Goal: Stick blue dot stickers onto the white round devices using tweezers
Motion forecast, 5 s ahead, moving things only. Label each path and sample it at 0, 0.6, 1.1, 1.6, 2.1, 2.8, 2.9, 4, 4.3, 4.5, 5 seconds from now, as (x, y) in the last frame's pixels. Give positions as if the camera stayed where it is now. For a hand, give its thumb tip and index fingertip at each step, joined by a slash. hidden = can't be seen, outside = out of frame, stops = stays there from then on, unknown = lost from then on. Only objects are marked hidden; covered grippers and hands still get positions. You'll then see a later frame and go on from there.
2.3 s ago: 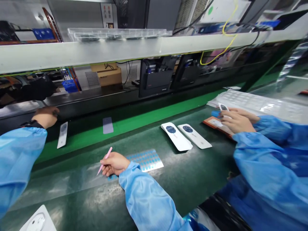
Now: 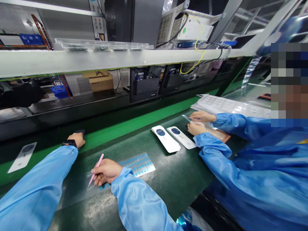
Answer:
pink tweezers: (96, 169) (96, 167) (109, 160) (109, 166) (109, 168) (98, 175) stops
white phone back cover: (80, 135) (63, 154) outside (80, 227) (80, 227) outside stops
left hand: (88, 139)/(84, 135) (58, 148)/(59, 150) (75, 212)/(75, 215) (90, 214)/(90, 204) (90, 217)/(90, 205) (90, 221)/(91, 211) (90, 221)/(90, 213) (91, 222)/(81, 223) (91, 221)/(81, 222) (91, 221)/(81, 222) (90, 219)/(84, 216)
right hand: (89, 173)/(92, 178) (90, 170)/(92, 174) (101, 167)/(105, 166) (100, 176)/(106, 173) (101, 176)/(105, 175) (85, 188)/(93, 188) (86, 188)/(93, 189) (91, 185)/(93, 188) stops

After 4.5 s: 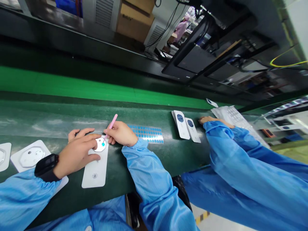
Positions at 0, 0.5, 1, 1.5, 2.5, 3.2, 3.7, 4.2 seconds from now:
white phone back cover: (95, 162) (96, 162) (97, 162) (102, 164) (109, 165) (107, 165) (109, 165) (111, 166)
left hand: (97, 155)/(90, 153) (97, 154)/(94, 150) (97, 151)/(100, 147) (95, 151)/(100, 146) (96, 151)/(99, 146) (94, 150)/(100, 146) (95, 149)/(99, 145) (95, 148)/(98, 144)
right hand: (102, 132)/(105, 135) (102, 132)/(105, 135) (101, 132)/(105, 135) (100, 126)/(105, 130) (97, 126)/(106, 130) (99, 126)/(105, 130) (99, 127)/(105, 130) (96, 125)/(105, 130)

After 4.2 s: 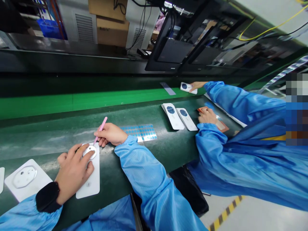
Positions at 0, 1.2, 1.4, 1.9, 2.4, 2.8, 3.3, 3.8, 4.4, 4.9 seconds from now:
pink tweezers: (101, 130) (104, 126) (102, 126) (103, 128) (102, 128) (104, 126) (112, 123) (115, 123) (115, 124) (104, 130)
white phone back cover: (89, 170) (79, 158) (82, 149) (41, 95) (4, 86) stops
white phone back cover: (31, 186) (31, 186) (31, 186) (31, 186) (31, 186) (34, 191) (50, 196) (65, 181) (63, 178) (76, 171)
blue dot sticker: (94, 151) (94, 147) (86, 150) hidden hidden hidden hidden hidden hidden hidden
left hand: (88, 157)/(92, 153) (80, 142)/(86, 135) (81, 145)/(84, 136) (58, 98)/(47, 95) unknown
right hand: (86, 134)/(95, 137) (94, 127)/(98, 131) (92, 127)/(97, 132) (93, 128)/(97, 132) (93, 128)/(99, 132) (95, 129)/(100, 131) (101, 125)/(107, 127) (108, 127)/(110, 128) (107, 127)/(111, 129) (90, 134)/(100, 136)

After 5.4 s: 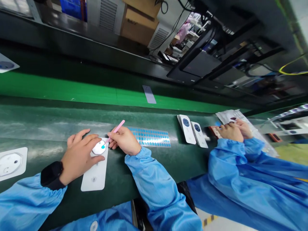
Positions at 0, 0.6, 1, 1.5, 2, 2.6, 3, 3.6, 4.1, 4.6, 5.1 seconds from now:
left hand: (100, 155)/(101, 142) (100, 155)/(101, 145) (101, 156)/(101, 145) (101, 156)/(101, 145) (100, 155)/(100, 147) (100, 154)/(99, 150) (100, 155)/(100, 149) (99, 154)/(100, 147) (98, 154)/(100, 148) (99, 154)/(100, 148) (99, 154)/(98, 150)

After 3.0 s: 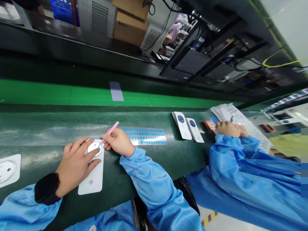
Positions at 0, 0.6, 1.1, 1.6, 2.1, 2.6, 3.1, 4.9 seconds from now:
pink tweezers: (110, 132) (110, 132) (109, 132) (109, 133) (109, 132) (109, 132) (110, 131) (117, 123)
white phone back cover: (91, 167) (92, 168) (92, 168) (92, 168) (92, 168) (92, 168) (94, 171) (62, 87)
left hand: (96, 157)/(97, 152) (95, 157)/(96, 150) (94, 157)/(97, 150) (95, 157)/(96, 150) (95, 157)/(95, 153) (95, 156)/(95, 153) (93, 155)/(90, 152) unknown
right hand: (99, 137)/(103, 139) (99, 134)/(103, 137) (98, 135)/(102, 138) (96, 133)/(102, 138) (95, 133)/(103, 137) (96, 132)/(102, 137) (101, 132)/(104, 135) (108, 122)/(113, 127)

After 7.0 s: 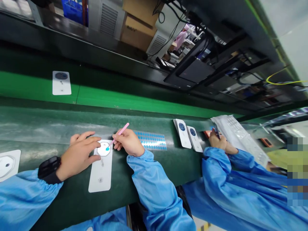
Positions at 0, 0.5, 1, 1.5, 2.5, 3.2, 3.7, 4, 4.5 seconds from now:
pink tweezers: (120, 134) (119, 133) (118, 133) (118, 133) (113, 133) (115, 129) stops
left hand: (97, 156)/(100, 149) (98, 154)/(100, 148) (98, 154)/(100, 148) (98, 155)/(100, 148) (96, 153)/(102, 149) (91, 153)/(99, 146) (91, 153)/(99, 147) (92, 153)/(100, 149) (95, 151)/(100, 148)
right hand: (109, 136)/(113, 139) (108, 136)/(112, 139) (108, 136)/(112, 140) (108, 136)/(111, 140) (104, 135)/(109, 138) (102, 129)/(110, 135) (102, 129)/(110, 134) (103, 130)/(111, 135) (105, 130)/(111, 135)

